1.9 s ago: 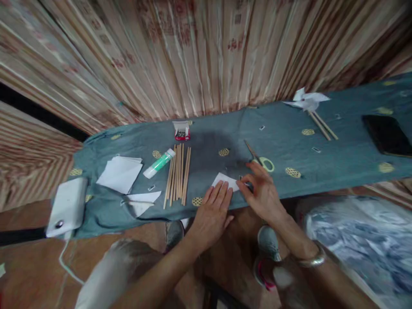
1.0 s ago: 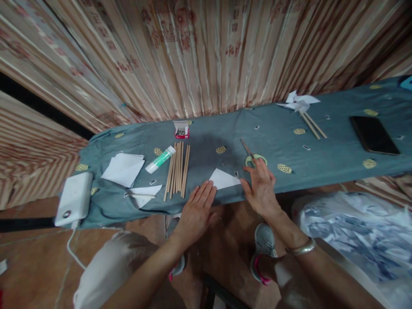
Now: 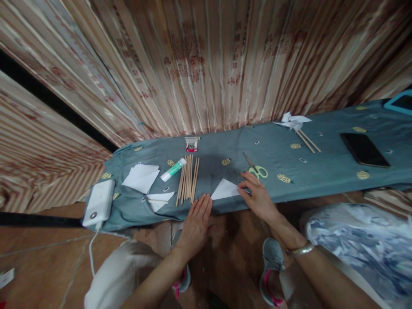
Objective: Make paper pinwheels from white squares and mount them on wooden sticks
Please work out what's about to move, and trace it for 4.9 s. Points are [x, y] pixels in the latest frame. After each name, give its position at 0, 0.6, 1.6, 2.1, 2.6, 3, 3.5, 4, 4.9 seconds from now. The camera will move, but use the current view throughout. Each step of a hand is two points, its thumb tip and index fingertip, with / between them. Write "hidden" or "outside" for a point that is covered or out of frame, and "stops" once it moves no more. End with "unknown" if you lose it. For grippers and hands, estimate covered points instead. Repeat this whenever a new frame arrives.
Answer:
creased white paper square: [225, 190] [218, 183] [220, 187] [213, 170] [211, 165] [214, 167] [217, 168] [217, 169] [219, 171]
green-handled scissors: [254, 169] [254, 169] [252, 168] [243, 175] [237, 202] stops
left hand: [210, 221]/[213, 200] [204, 187]/[206, 185] [214, 187]/[211, 190] [204, 171]/[204, 174] [205, 168]/[204, 168] [208, 170]/[208, 171] [210, 172]/[210, 174] [210, 173]/[209, 174] [213, 174]/[211, 176]
right hand: [238, 187]/[237, 189] [233, 186]/[231, 188] [253, 172]/[256, 170] [243, 183]/[246, 180] [241, 210]/[233, 202] [239, 208]/[232, 199] stops

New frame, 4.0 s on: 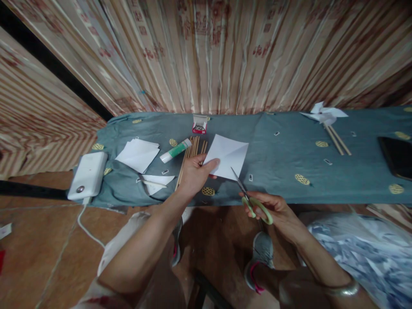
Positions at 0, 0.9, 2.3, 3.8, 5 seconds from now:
left hand: [221, 160]/[218, 162] [224, 163]/[220, 165] [228, 165]/[224, 166] stops

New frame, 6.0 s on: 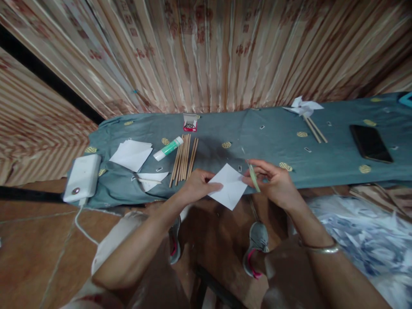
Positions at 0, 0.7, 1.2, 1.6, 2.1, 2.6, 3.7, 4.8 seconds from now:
creased white paper square: [228, 186] [227, 162] [218, 156] [214, 152] [191, 141] [206, 147] [209, 148] [211, 149]
green-handled scissors: [252, 172] [247, 161] [238, 161] [233, 168] [223, 183] [226, 186] [227, 186] [229, 184]
left hand: [224, 187]/[222, 188] [213, 157]/[217, 155] [220, 161]/[217, 160] [216, 158]/[213, 157] [196, 146]/[194, 143] [208, 153]/[205, 151] [211, 154]/[207, 150] [212, 157]/[208, 155]
right hand: [241, 181]/[244, 163] [237, 168]/[240, 159] [225, 165]/[229, 157] [219, 175]/[225, 172] [219, 190]/[213, 185] [223, 197]/[216, 192] [224, 195]/[218, 191] [223, 195]/[219, 189]

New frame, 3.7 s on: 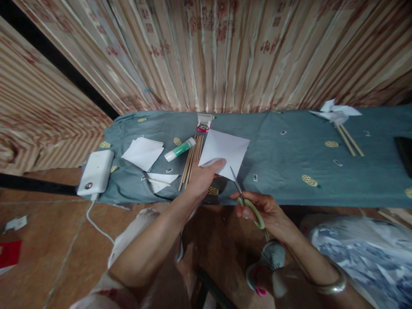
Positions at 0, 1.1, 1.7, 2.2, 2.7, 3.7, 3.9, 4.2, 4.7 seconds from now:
creased white paper square: [225, 154] [228, 155] [230, 157] [232, 158] [232, 160] [222, 150] [221, 149] [238, 161] [257, 186]
green-handled scissors: [243, 198] [245, 197] [246, 196] [247, 196] [247, 195] [247, 202] [255, 198] [287, 172] [288, 166]
left hand: [227, 161]/[222, 155] [228, 164]/[223, 161] [231, 166]/[225, 163] [232, 168]/[226, 165] [233, 169]/[228, 167] [223, 160]/[220, 155] [222, 158]/[218, 148] [236, 169]/[232, 165] [247, 189]/[247, 188]
right hand: [240, 210]/[231, 201] [239, 210]/[233, 200] [239, 209]/[234, 201] [239, 209]/[236, 200] [239, 209]/[236, 201] [238, 217]/[235, 206] [251, 211]/[244, 203] [284, 178]/[271, 172] [268, 176]/[273, 165]

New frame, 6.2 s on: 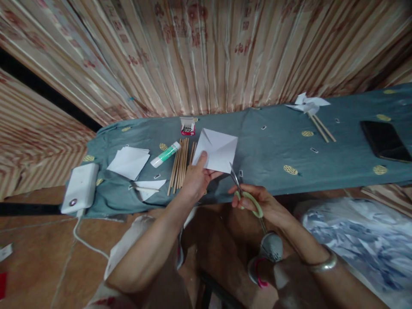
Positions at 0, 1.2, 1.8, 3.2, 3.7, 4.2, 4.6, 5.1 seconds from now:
creased white paper square: [216, 151] [219, 153] [219, 154] [223, 157] [224, 157] [223, 158] [222, 158] [211, 151]
left hand: [208, 150]/[213, 148] [212, 151]/[214, 150] [210, 151]/[216, 152] [216, 156]/[219, 155] [217, 156]/[220, 157] [216, 158]/[220, 157] [215, 158]/[219, 157] [203, 153]/[206, 148]
right hand: [239, 201]/[231, 197] [233, 205]/[232, 198] [231, 206]/[233, 197] [232, 202]/[234, 195] [232, 204]/[235, 196] [231, 204]/[234, 196] [230, 202]/[233, 197] [237, 213]/[237, 207]

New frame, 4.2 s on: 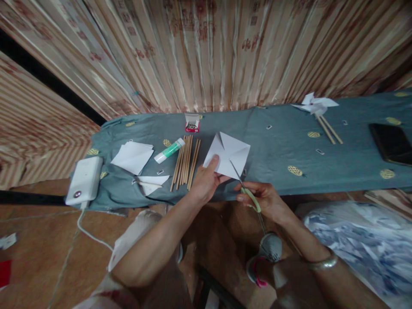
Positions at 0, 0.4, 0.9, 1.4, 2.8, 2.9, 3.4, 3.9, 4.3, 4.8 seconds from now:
creased white paper square: [227, 155] [226, 155] [215, 148] [230, 178] [194, 146] [198, 147] [203, 148] stops
green-handled scissors: [245, 188] [245, 188] [245, 196] [277, 170] [217, 190] stops
left hand: [220, 155]/[224, 155] [220, 155]/[223, 155] [207, 150]/[211, 145] [226, 171]/[223, 176] [201, 151]/[196, 144] [202, 153]/[197, 145] [207, 157]/[201, 150] stops
right hand: [234, 202]/[237, 195] [233, 200]/[236, 195] [240, 211]/[240, 205] [259, 180]/[261, 169] [207, 202]/[208, 195] [208, 201]/[208, 195] [210, 199]/[210, 195] [210, 199]/[209, 195] [209, 200]/[209, 196] [208, 204]/[210, 197]

